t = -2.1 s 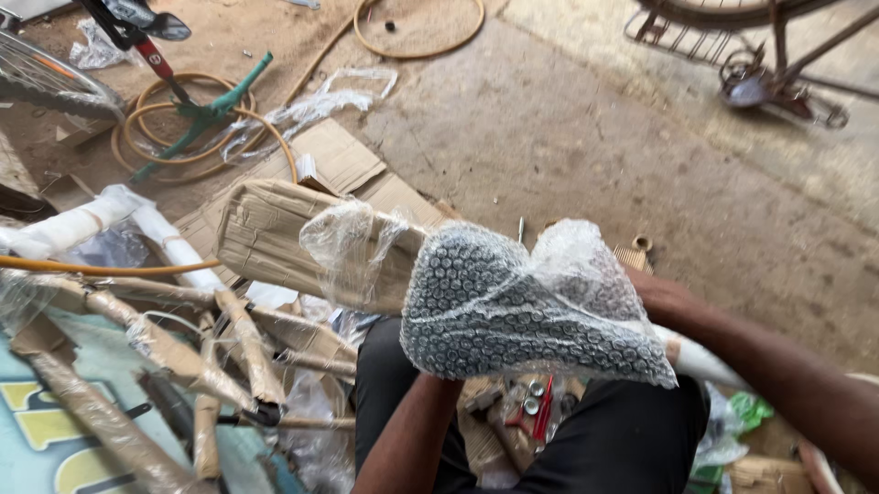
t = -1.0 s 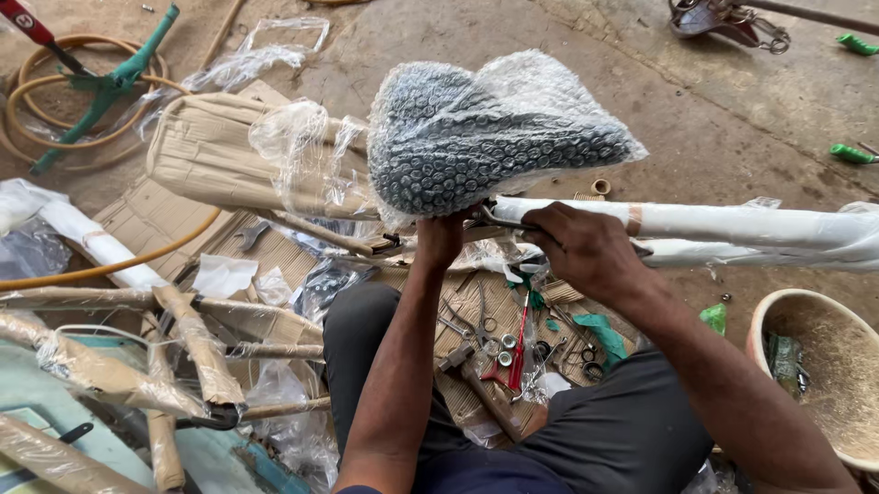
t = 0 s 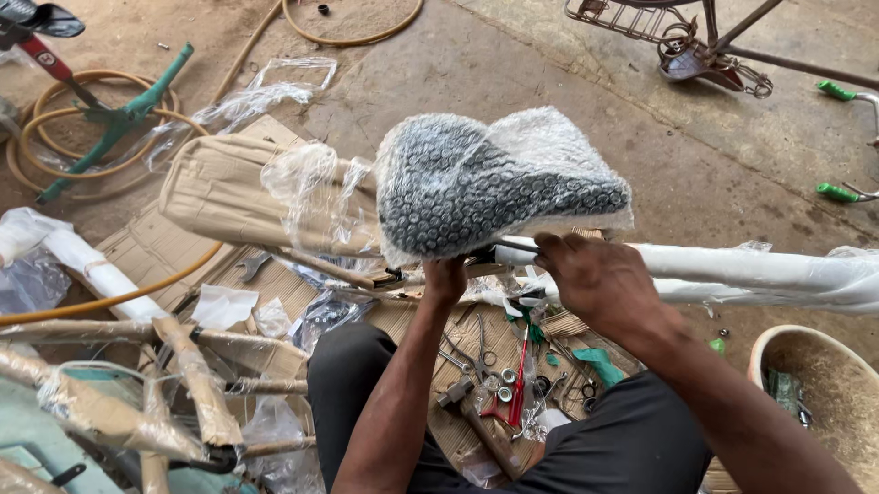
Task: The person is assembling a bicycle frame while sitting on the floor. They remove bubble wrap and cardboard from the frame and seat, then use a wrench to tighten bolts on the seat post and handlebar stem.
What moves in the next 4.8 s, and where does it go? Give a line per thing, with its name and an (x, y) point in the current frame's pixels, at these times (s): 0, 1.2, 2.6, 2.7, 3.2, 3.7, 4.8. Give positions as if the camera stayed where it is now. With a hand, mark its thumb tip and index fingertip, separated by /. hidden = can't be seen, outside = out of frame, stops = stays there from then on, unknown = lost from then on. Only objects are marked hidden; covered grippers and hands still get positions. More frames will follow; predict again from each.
wrapped bicycle frame with saddle and rear rack: (508, 251) (510, 261) (521, 263) (523, 256) (529, 264) (522, 267) (520, 265)
long steel ring wrench: (538, 250) (532, 257) (515, 289) (545, 280) (532, 265) (553, 287) (554, 264)
left hand: (463, 247)/(472, 244) (462, 267)/(473, 251) stops
right hand: (548, 260)/(541, 249) (546, 270)/(538, 259) (532, 306)/(517, 290) (583, 317)/(556, 292) (529, 273)/(529, 259) (588, 307)/(575, 292) (582, 290)/(569, 272)

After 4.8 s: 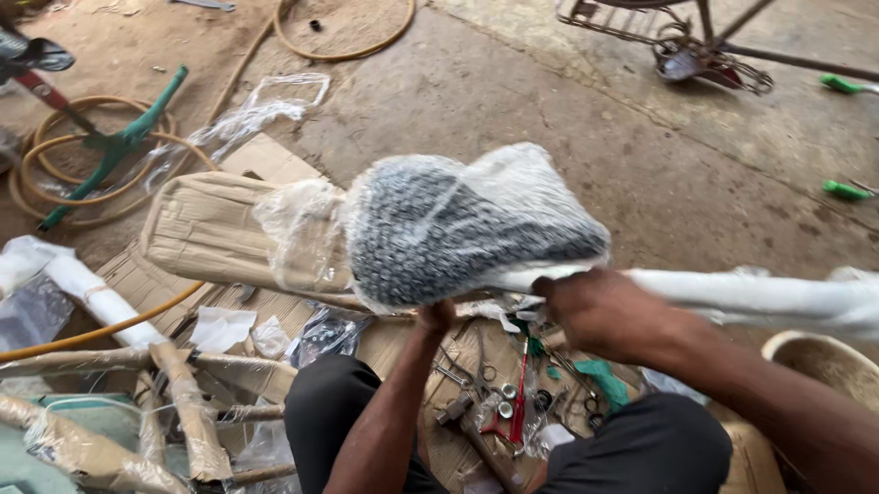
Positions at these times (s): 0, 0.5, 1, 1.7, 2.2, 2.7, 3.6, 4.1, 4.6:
wrapped bicycle frame with saddle and rear rack: (501, 280) (500, 252) (502, 275) (502, 254) (506, 274) (505, 267) (505, 276) (509, 261) (489, 266)
long steel ring wrench: (525, 291) (493, 268) (545, 275) (500, 273) (540, 288) (514, 294) (538, 308) (526, 284) (522, 283)
left hand: (443, 282)/(455, 271) (454, 275)/(466, 266) (452, 272)/(465, 261) (458, 273)/(465, 259) (451, 280)/(457, 263) (456, 277)/(460, 260) (459, 265)/(461, 255) (453, 268)/(456, 261) (435, 272)/(437, 268)
right hand: (553, 319)/(541, 299) (474, 279)/(478, 277) (540, 294)/(536, 281) (486, 286)/(486, 278) (571, 314)/(578, 311) (507, 277)/(498, 266) (567, 291)/(559, 285) (508, 265)/(511, 258) (553, 306)/(548, 289)

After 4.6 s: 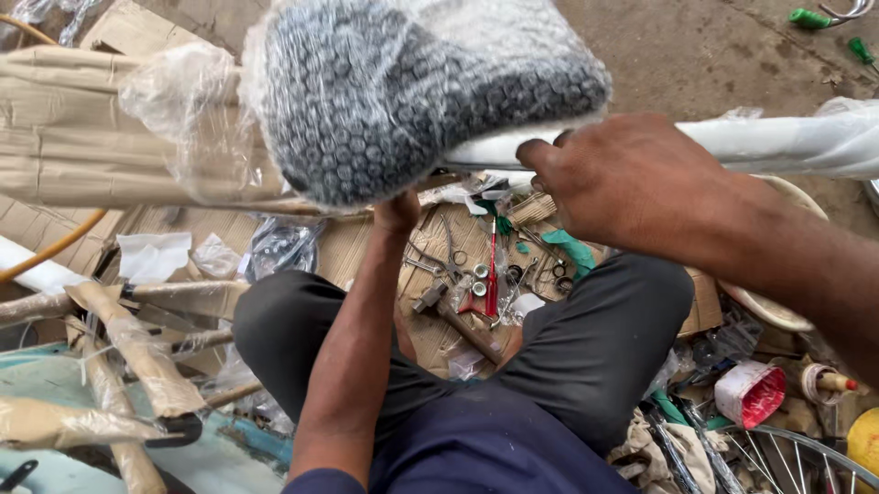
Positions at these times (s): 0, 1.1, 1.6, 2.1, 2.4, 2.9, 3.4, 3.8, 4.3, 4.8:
wrapped bicycle frame with saddle and rear rack: (467, 154) (439, 129) (474, 168) (458, 167) (468, 180) (525, 173) (530, 170) (539, 164) (538, 162) (548, 165)
long steel ring wrench: (505, 169) (440, 130) (454, 288) stops
left hand: (408, 168)/(409, 163) (381, 119)/(384, 125) (423, 152)/(434, 147) (332, 124)/(369, 88) (421, 137)/(408, 106) (374, 126)/(415, 82) (401, 106)/(387, 109) (364, 115)/(406, 80) (359, 116)/(406, 80) (374, 117)/(421, 71)
right hand: (565, 180)/(553, 162) (453, 175)/(451, 154) (529, 273)/(517, 254) (561, 17)/(561, 23) outside (584, 50)/(579, 36) (594, 66)/(593, 40) (588, 65)/(588, 39) (595, 55)/(599, 33) (600, 61)/(595, 37)

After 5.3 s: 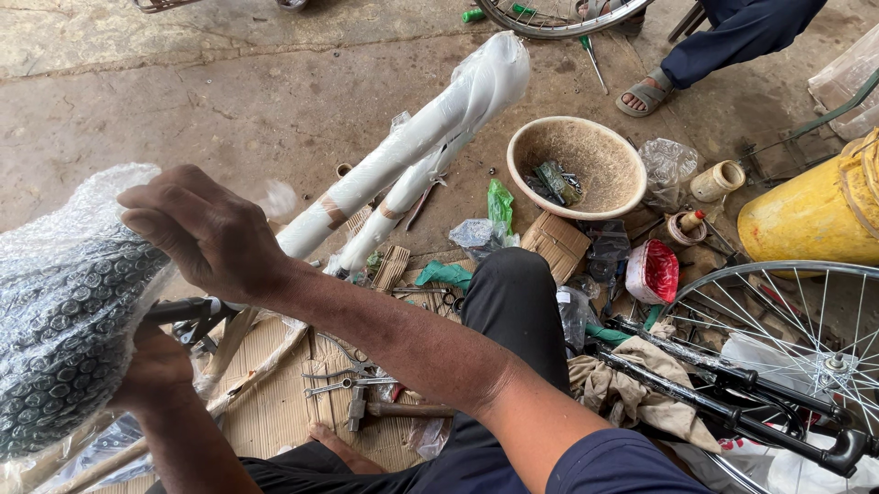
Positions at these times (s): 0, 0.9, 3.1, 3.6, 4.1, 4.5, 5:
wrapped bicycle frame with saddle and rear rack: (250, 284) (224, 300) (244, 243) (267, 246) (261, 238) (236, 240) (263, 232)
left hand: (61, 366)/(96, 300) (88, 359)/(109, 293) (108, 334)/(78, 341) (107, 291)/outside (86, 271)/(20, 270) (66, 250)/(50, 245) (30, 232)/(33, 237)
right hand: (135, 225)/(132, 206) (133, 228)/(113, 206) unknown

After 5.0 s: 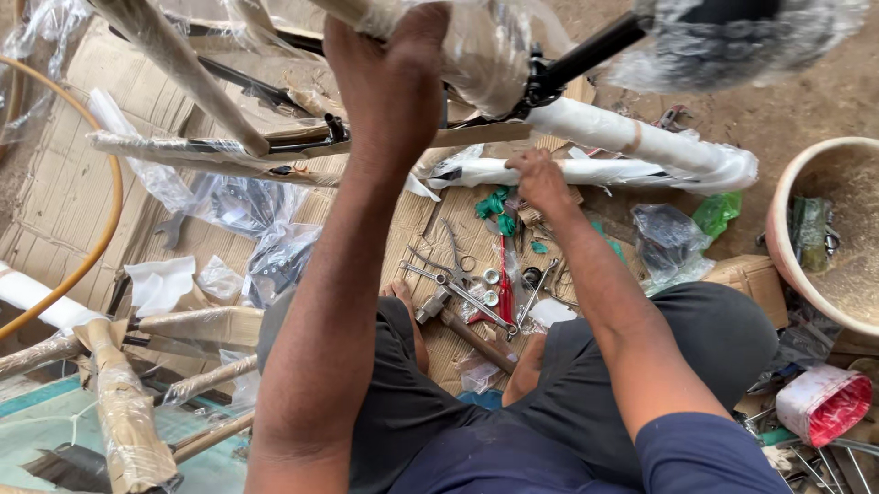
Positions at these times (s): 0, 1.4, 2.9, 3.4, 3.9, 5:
left hand: (435, 5)/(429, 10) (452, 41)/(454, 33) (451, 14)/(447, 26) (451, 31)/(449, 38) (446, 37)/(450, 45) unknown
right hand: (524, 175)/(508, 166) (501, 141)/(498, 132) (514, 173)/(497, 153) (526, 179)/(509, 152) (528, 180)/(510, 154) (520, 182)/(506, 146)

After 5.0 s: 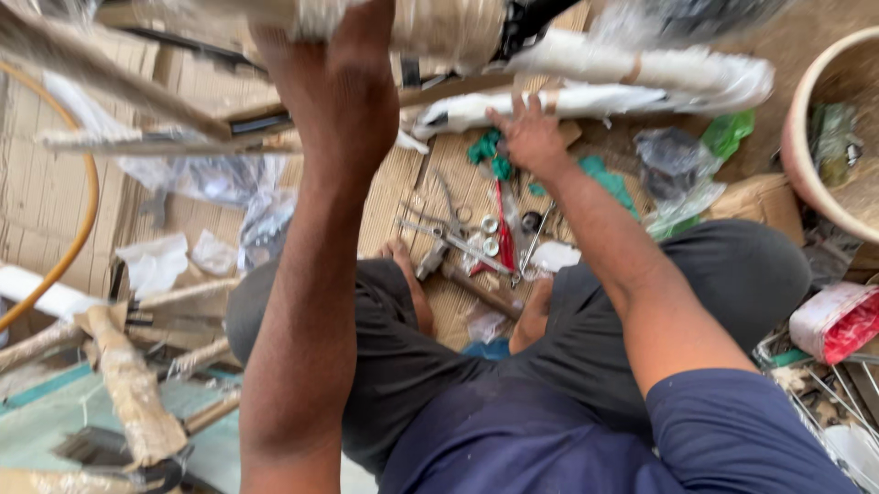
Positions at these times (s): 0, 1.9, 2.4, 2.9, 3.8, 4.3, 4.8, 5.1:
long steel ring wrench: (478, 254) (504, 203) (488, 202) stops
small red-handled cutter: hidden hidden hidden (530, 160) (510, 146) (504, 138) hidden hidden
right hand: (509, 141)/(491, 102) (510, 223)/(507, 214) (484, 273)/(482, 265) (510, 165)/(509, 158) (498, 156)/(498, 139) (494, 147)/(502, 135) (508, 108)/(517, 107) (505, 105)/(509, 105)

